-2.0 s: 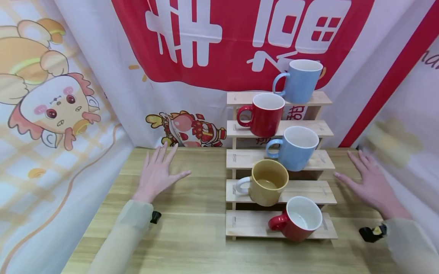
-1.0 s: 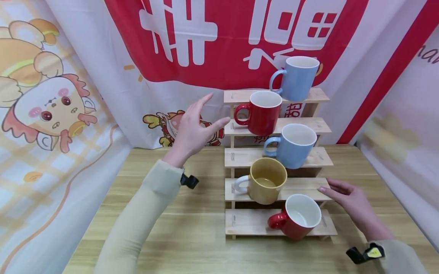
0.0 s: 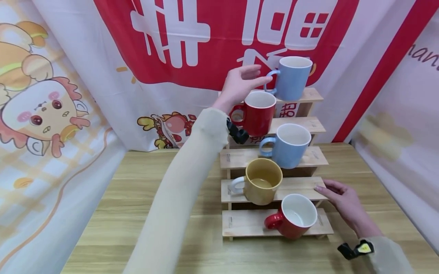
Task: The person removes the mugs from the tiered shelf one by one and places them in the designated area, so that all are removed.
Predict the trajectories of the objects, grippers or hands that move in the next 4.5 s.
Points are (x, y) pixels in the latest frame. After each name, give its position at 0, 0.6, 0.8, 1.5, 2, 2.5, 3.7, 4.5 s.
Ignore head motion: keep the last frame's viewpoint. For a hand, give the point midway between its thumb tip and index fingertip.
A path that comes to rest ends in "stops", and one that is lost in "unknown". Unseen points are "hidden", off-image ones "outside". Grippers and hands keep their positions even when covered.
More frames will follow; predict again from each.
light blue mug: (292, 78) (291, 79) (291, 79) (269, 78) (268, 78) (268, 77) (182, 98) (139, 144)
left hand: (261, 73) (266, 77) (266, 77) (244, 77) (248, 74) (247, 73) (164, 102) (127, 151)

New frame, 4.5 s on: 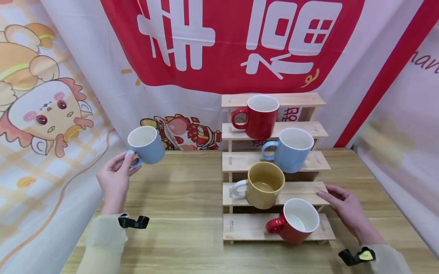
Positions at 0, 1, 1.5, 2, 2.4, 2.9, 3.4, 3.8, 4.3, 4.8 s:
light blue mug: (146, 145) (142, 162) stops
left hand: (130, 152) (131, 168) (131, 170) (127, 166) (131, 148) (168, 132) (203, 113) (233, 113) (239, 110) (241, 109)

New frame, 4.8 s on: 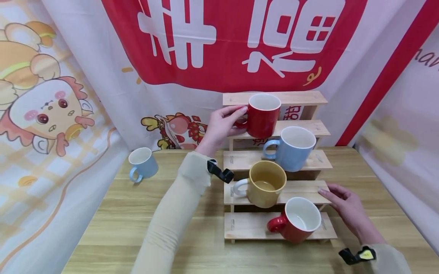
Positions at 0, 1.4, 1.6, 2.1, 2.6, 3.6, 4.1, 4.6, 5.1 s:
red mug: (263, 116) (218, 113) (205, 116) (184, 127) (176, 145) (166, 162) stops
left hand: (242, 107) (195, 111) (183, 115) (163, 128) (158, 148) (154, 165) (155, 166) (154, 160) (186, 140)

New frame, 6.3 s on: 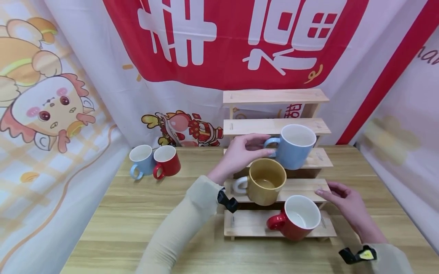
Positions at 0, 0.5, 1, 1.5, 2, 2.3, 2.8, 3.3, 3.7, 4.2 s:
light blue mug: (295, 147) (295, 147) (295, 147) (294, 146) (279, 128) (254, 126) (218, 128) (195, 128) (192, 136) (194, 150)
left hand: (269, 144) (271, 142) (272, 142) (271, 142) (254, 129) (230, 129) (196, 134) (176, 137) (174, 145) (179, 157)

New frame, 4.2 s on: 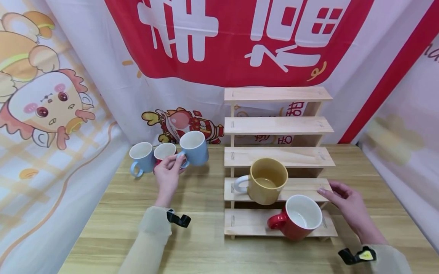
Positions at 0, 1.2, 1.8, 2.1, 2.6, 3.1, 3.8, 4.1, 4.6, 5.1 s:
light blue mug: (194, 148) (188, 156) stops
yellow mug with white handle: (267, 181) (267, 181) (267, 181) (267, 181) (267, 181) (267, 181) (267, 181) (267, 181) (258, 179) (232, 171)
left hand: (179, 155) (178, 163) (178, 157) (196, 154) (233, 175) (245, 179) (245, 178) (244, 179) (234, 178) (207, 173)

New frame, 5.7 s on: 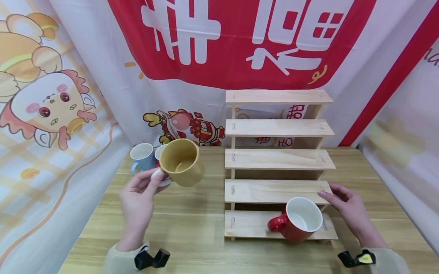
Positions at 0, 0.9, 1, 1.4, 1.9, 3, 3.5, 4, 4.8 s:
yellow mug with white handle: (182, 162) (135, 184) (134, 186) (134, 189) stops
left hand: (158, 171) (118, 191) (118, 193) (119, 198) (133, 184) (267, 214) (281, 222) stops

